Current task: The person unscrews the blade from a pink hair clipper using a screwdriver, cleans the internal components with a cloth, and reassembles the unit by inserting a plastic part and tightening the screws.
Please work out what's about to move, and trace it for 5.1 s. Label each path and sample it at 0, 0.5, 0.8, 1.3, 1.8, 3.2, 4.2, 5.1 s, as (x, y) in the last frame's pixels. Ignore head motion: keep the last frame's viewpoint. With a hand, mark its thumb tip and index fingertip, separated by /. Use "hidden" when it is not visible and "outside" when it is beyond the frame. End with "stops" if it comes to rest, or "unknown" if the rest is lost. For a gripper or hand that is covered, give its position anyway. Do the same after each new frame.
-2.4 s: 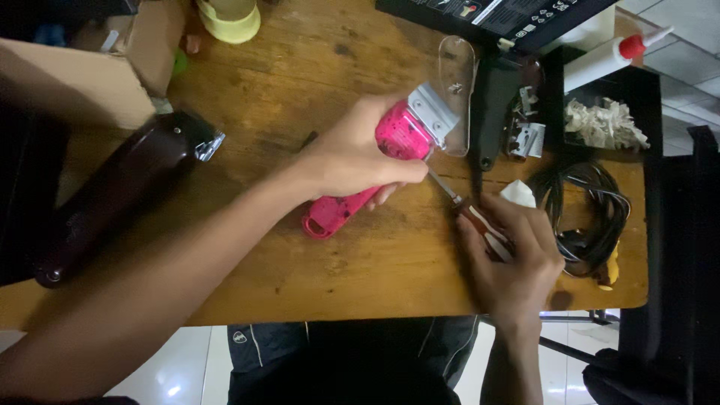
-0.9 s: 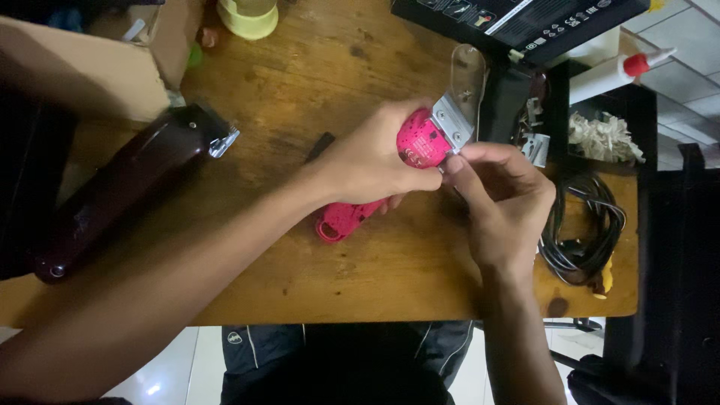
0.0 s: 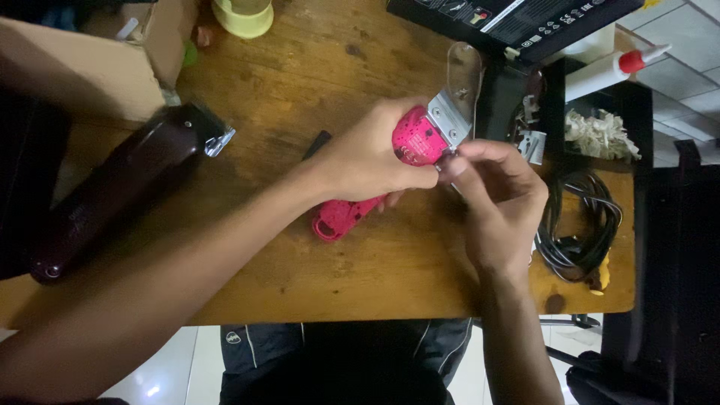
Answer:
flag-pattern screwdriver: (452, 189) (452, 189) (452, 189) (452, 189) (452, 189) (452, 189) (495, 226) (524, 152)
metal clipper blade plate: (448, 118) (451, 119) (449, 118) (448, 119) (444, 117) (443, 119) (440, 119) (433, 106)
small silver side screw: (443, 162) (445, 160) (443, 161) (447, 159) (537, 108) (470, 135) (480, 136) hidden
left hand: (437, 179)/(447, 138) (436, 178)/(448, 138) (436, 177)/(447, 138) (437, 179)/(448, 141) (437, 178)/(445, 140) (430, 179)/(442, 131) (436, 176)/(435, 152) (435, 171)/(434, 142)
right hand: (450, 163)/(460, 149) (459, 157)/(454, 157) (449, 163)/(459, 153) (456, 164)/(456, 156) (547, 122)/(546, 125) (471, 150)/(481, 140) (488, 263)/(507, 237) (451, 154)/(454, 154)

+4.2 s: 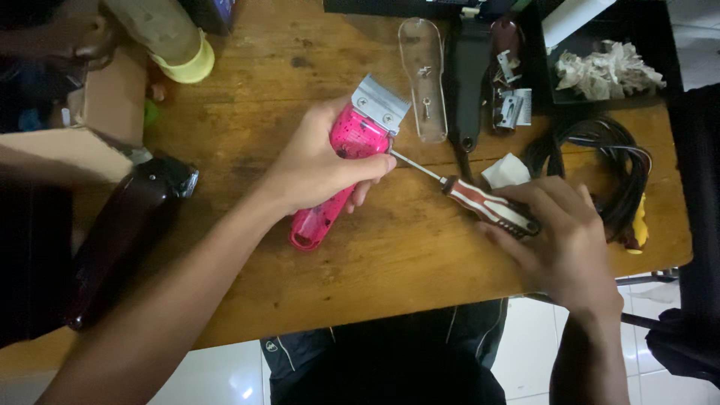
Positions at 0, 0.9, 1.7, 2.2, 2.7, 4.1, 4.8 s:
pink hair clipper: (344, 166) (344, 162) (331, 162) (322, 165) (340, 162) (492, 135) outside
flag-pattern screwdriver: (472, 198) (441, 126) (445, 99) (448, 47) outside outside outside
metal clipper blade plate: (380, 104) (369, 92) (363, 90) (357, 90) (362, 83) (531, 52) hidden
small metal taper lever: (390, 144) (390, 132) (435, 111) (428, 89) stops
left hand: (392, 163)/(387, 138) (387, 159)/(384, 128) (363, 148)/(378, 96) (359, 123)/(369, 86) (359, 91)/(371, 94) (522, 174)/(508, 105) outside
right hand: (485, 234)/(500, 203) (391, 140)/(401, 136) (428, 102)/(440, 101) outside outside outside outside

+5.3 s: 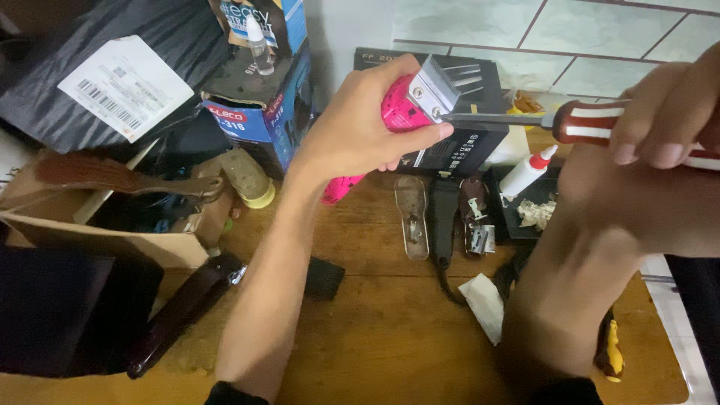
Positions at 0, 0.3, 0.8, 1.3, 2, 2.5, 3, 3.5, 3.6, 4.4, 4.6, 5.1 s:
pink hair clipper: (394, 121) (396, 120) (413, 121) (421, 137) (400, 166) (407, 170) (404, 171) (400, 167) (400, 169) stops
flag-pattern screwdriver: (585, 123) (582, 119) (588, 128) (571, 140) (587, 107) (609, 94) (592, 94) (586, 86) (582, 72) (577, 85) (579, 87) (574, 83)
metal clipper blade plate: (433, 89) (435, 90) (449, 95) (456, 116) (452, 116) (460, 122) (455, 121) (447, 119) (447, 119) (437, 108) stops
left hand: (449, 132)/(432, 96) (448, 134)/(432, 96) (455, 137)/(449, 104) (468, 153)/(461, 113) (454, 132)/(456, 127) (458, 140)/(458, 143) (456, 140)/(452, 137) (451, 135)/(446, 138) (448, 137)/(441, 139) (444, 119)/(440, 131) stops
right hand: (719, 123)/(672, 155) (714, 110)/(670, 160) outside/(679, 163) outside/(667, 162) outside/(647, 118) outside/(659, 92) outside/(653, 89) outside/(651, 63) outside/(655, 67) outside/(657, 78) outside/(638, 81) outside/(644, 71)

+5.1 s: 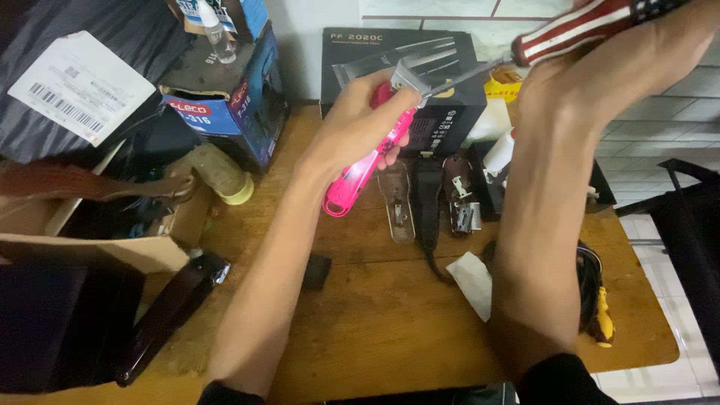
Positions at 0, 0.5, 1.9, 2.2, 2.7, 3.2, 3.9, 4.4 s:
pink hair clipper: (371, 150) (374, 147) (377, 151) (376, 159) (365, 228) (329, 256) (326, 242) (340, 218)
flag-pattern screwdriver: (551, 38) (555, 30) (579, 32) (594, 35) (431, 97) (458, 213) (484, 200) (467, 201)
metal clipper blade plate: (411, 81) (413, 84) (423, 81) (421, 93) (377, 167) (355, 204) (357, 193) (367, 177)
left hand: (418, 91)/(420, 103) (419, 90)/(416, 104) (428, 92)/(419, 112) (425, 103)/(420, 123) (379, 172)/(392, 194) (359, 214)/(364, 212) (367, 202)/(362, 197) (389, 189)/(352, 171)
right hand: outside/(624, 17) outside/(623, 25) outside outside outside/(441, 36) (481, 230)/(474, 206) (492, 221)/(504, 207) (475, 212)/(487, 198)

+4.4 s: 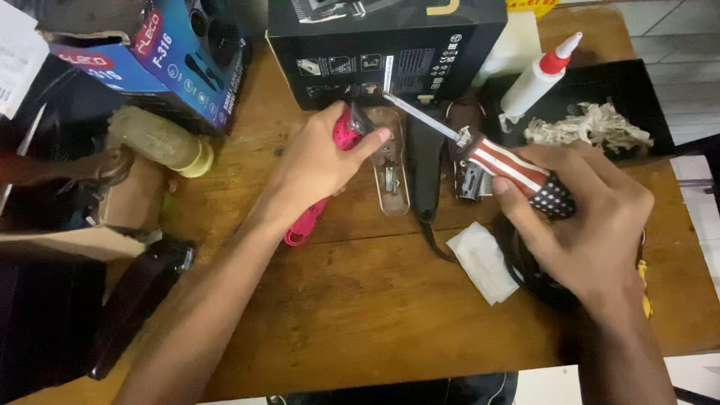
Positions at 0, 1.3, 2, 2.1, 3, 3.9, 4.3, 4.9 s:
pink hair clipper: (328, 174) (320, 196) (343, 197) (342, 195) (339, 192) stops
flag-pattern screwdriver: (493, 158) (466, 199) (473, 205) (467, 207) (457, 209) (476, 196) (485, 203) (485, 200)
metal clipper blade plate: (361, 119) (352, 168) (360, 181) (358, 180) (354, 176) (353, 170) (359, 169) (359, 173)
left hand: (389, 136)/(343, 111) (356, 194)/(353, 166) (364, 212)/(360, 161) (363, 212)/(360, 166) (359, 206)/(357, 162) (363, 197)/(355, 153) (363, 201)/(356, 146) (367, 198)/(360, 170)
right hand: (504, 174)/(524, 152) (467, 211)/(474, 184) (476, 217)/(482, 197) (471, 222)/(486, 191) (461, 221)/(491, 175) (559, 199)/(572, 172) (559, 199)/(564, 160) (541, 209)/(569, 181)

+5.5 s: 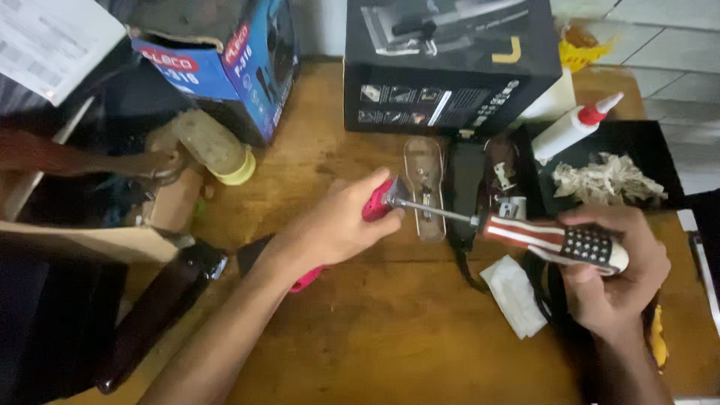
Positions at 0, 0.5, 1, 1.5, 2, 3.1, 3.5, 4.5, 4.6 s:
pink hair clipper: (374, 207) (371, 210) (376, 194) (398, 161) (387, 165) (321, 227) stops
flag-pattern screwdriver: (512, 230) (506, 228) (504, 214) (523, 197) (537, 202) (597, 192) (552, 227) (455, 159) (450, 163)
metal clipper blade plate: (395, 192) (394, 194) (396, 177) (405, 154) (403, 157) (399, 167) (399, 167) (435, 171) (435, 175)
clear plastic clipper cover: (424, 189) (424, 189) (424, 189) (424, 189) (424, 189) (424, 189) (424, 189) (424, 205) (422, 207)
left hand: (403, 215)/(392, 168) (399, 219)/(387, 176) (406, 201)/(389, 166) (414, 181)/(395, 145) (407, 176)/(394, 147) (367, 221)/(348, 167) (360, 219)/(351, 173) stops
right hand: (575, 250)/(586, 221) (560, 230)/(583, 205) (550, 221)/(561, 210) (558, 197)/(574, 196) (579, 203)/(597, 198) (520, 196)/(538, 173) (440, 199)/(456, 169) (446, 194)/(446, 148) (450, 196)/(447, 152)

